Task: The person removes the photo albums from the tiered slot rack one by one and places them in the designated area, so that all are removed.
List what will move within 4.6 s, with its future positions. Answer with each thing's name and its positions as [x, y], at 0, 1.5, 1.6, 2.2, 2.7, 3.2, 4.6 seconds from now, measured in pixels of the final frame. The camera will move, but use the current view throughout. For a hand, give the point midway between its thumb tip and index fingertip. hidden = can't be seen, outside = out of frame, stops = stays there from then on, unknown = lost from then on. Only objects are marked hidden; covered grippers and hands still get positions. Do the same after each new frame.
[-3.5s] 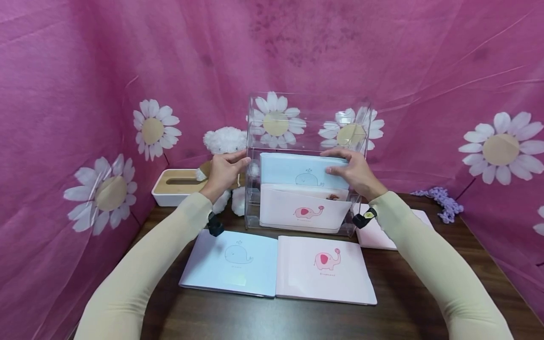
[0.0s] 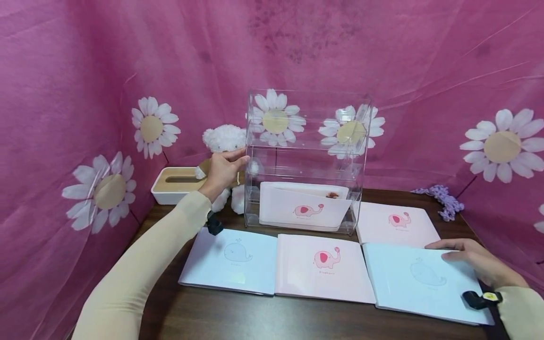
right hand: [442, 255] [465, 192] [465, 184] [428, 147] [383, 148] [353, 167] [326, 194]

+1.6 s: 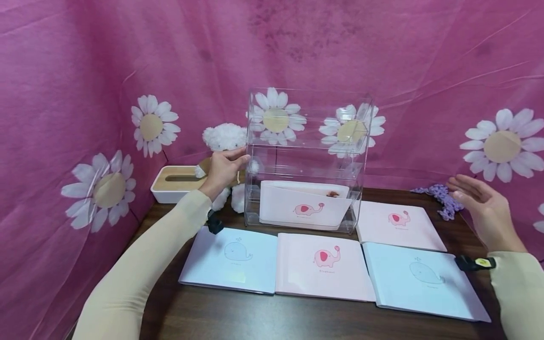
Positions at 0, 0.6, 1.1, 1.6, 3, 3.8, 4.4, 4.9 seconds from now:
pink elephant photo album: [303, 206] [303, 206] [303, 206] [303, 206] [302, 205] [304, 201] [319, 189] [320, 213]
right hand: [465, 184] [429, 147] [384, 148] [354, 166] [326, 194] [330, 186] [354, 172] [357, 194]

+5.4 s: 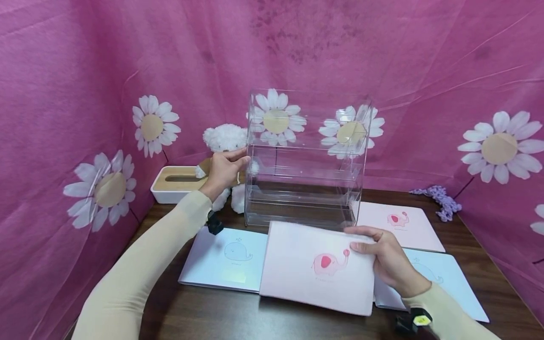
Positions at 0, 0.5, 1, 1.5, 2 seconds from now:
pink elephant photo album: [319, 266] [315, 310] [317, 318] stops
right hand: [353, 239] [341, 280] [341, 291] [345, 290] unknown

